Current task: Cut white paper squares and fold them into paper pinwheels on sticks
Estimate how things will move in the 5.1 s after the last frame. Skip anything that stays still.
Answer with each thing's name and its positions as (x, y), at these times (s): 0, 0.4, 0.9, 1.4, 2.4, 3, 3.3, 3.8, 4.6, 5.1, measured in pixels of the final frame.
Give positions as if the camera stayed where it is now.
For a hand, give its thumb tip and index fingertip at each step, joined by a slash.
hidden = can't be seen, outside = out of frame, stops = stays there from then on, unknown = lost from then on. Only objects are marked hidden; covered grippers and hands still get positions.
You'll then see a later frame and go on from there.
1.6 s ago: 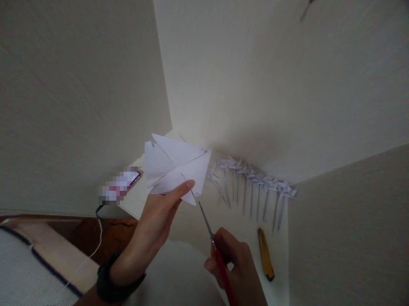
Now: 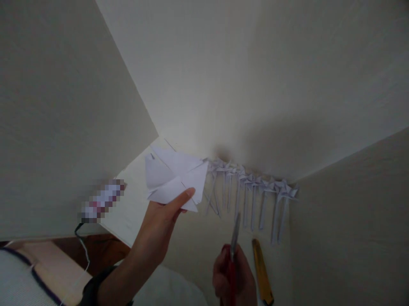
white paper square with diagonal cuts: (176, 177) (218, 197) (206, 215) (166, 193) (156, 212) (158, 205) (152, 198) (166, 207) (178, 234) (156, 203)
red-handled scissors: (241, 231) (262, 211) (253, 206) (250, 276) outside (197, 303) (216, 272) (216, 236) (226, 218) (210, 286)
left hand: (196, 186)/(191, 175) (229, 212)/(227, 201) (208, 228)/(210, 214) (170, 203)/(169, 185) (164, 220)/(161, 210) (166, 210)/(159, 203) (161, 203)/(153, 194) (167, 212)/(166, 203) (132, 232)/(159, 246) (158, 213)/(154, 204)

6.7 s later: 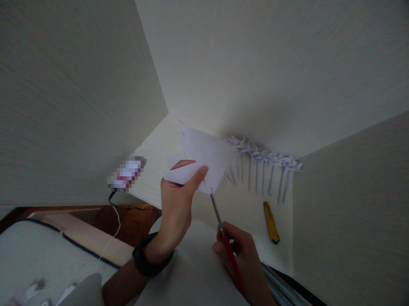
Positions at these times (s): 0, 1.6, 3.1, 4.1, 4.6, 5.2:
white paper square with diagonal cuts: (201, 162) (197, 164) (190, 181) (192, 182) (197, 186) (195, 190)
red-handled scissors: (224, 235) (233, 204) (231, 207) stops
left hand: (206, 168)/(200, 168) (202, 169)/(195, 166) (191, 178)/(184, 180) (192, 177)/(191, 176) (200, 189)/(198, 192) (201, 196)/(200, 197)
right hand: (213, 243)/(222, 251) (233, 197)/(234, 193) (215, 196)/(210, 195) (217, 196)/(212, 202) (204, 193)/(206, 202) (204, 188)/(205, 187)

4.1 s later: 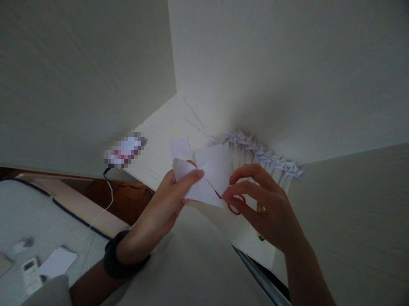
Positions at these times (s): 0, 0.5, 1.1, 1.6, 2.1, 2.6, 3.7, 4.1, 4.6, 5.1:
white paper square with diagonal cuts: (204, 174) (211, 179) (208, 184) (210, 180) (209, 177) (204, 178) (196, 171) (206, 177) (221, 185) (220, 182)
left hand: (206, 169)/(203, 167) (212, 183)/(209, 186) (214, 190)/(213, 192) (208, 184)/(205, 192) (207, 182)/(202, 195) (203, 179)/(196, 192) (201, 176)/(199, 183) (209, 177)/(206, 183) (219, 188)/(221, 191) (199, 171)/(197, 162)
right hand: (230, 194)/(225, 199) (221, 190)/(221, 199) (216, 183)/(221, 182) (235, 176)/(238, 171) (237, 166)/(236, 168) (236, 173)/(229, 174) (211, 191)/(201, 178) (227, 193)/(233, 177) (224, 187)/(226, 177) (222, 184)/(222, 174)

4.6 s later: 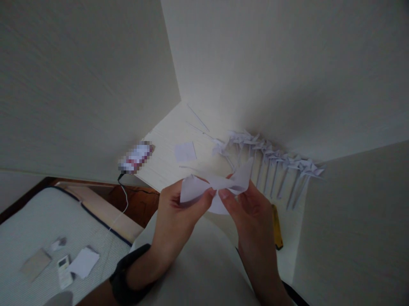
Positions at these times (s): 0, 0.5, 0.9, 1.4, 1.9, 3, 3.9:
white paper square with diagonal cuts: (216, 187) (215, 184) (214, 184) (215, 183) (218, 186) (236, 190) (217, 190)
left hand: (214, 190)/(215, 193) (192, 173)/(189, 165) (187, 175)/(177, 172) (182, 181)/(181, 179) (190, 196)/(189, 197) (233, 224)/(235, 228) (210, 201)/(206, 203)
right hand: (219, 189)/(221, 178) (218, 186)/(219, 176) (216, 182)/(217, 178) (215, 182)/(215, 180) (216, 182)/(218, 177) (226, 188)/(226, 184) (214, 194)/(214, 186)

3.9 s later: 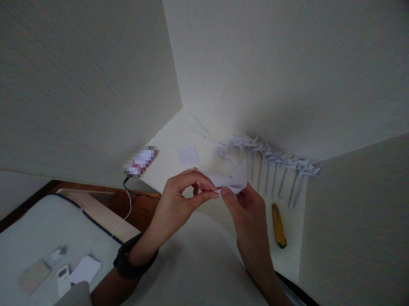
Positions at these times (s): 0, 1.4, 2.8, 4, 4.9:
white paper square with diagonal cuts: (224, 184) (218, 184) (209, 184) (205, 183) (205, 189)
left hand: (218, 193)/(215, 194) (209, 188)/(194, 156) (196, 194)/(186, 150) (205, 185)/(204, 172) (206, 187)/(203, 168)
right hand: (221, 188)/(220, 181) (215, 189)/(215, 180) (213, 187)/(212, 189) (228, 190)/(229, 182) (222, 227)/(223, 214)

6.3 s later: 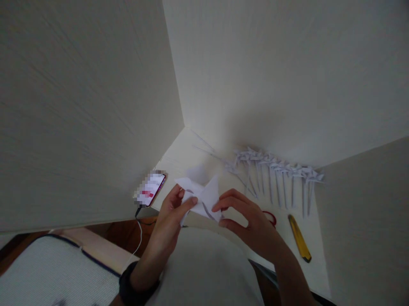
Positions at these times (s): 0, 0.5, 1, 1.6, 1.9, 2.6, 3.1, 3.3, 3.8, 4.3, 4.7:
white paper square with diagonal cuts: (200, 200) (204, 195) (194, 199) (174, 193) (179, 192) (182, 183) (180, 181) (179, 180) (177, 180) (176, 184) (177, 187)
left hand: (200, 198)/(195, 187) (205, 192)/(204, 182) (194, 197)/(190, 186) (178, 191)/(180, 180) (183, 191)/(186, 180) (183, 181)/(186, 173) (181, 180)/(185, 171) (180, 178)/(183, 170) (178, 180)/(174, 173) (179, 187)/(175, 175) (179, 190)/(176, 175)
right hand: (219, 218)/(214, 215) (220, 207)/(213, 204) (212, 211)/(204, 210) (186, 202)/(174, 208) (187, 199)/(176, 206) (188, 198)/(184, 194) (186, 191)/(181, 198) (187, 193)/(183, 196) (186, 195)/(183, 197) (179, 184)/(179, 183) (179, 188)/(181, 183)

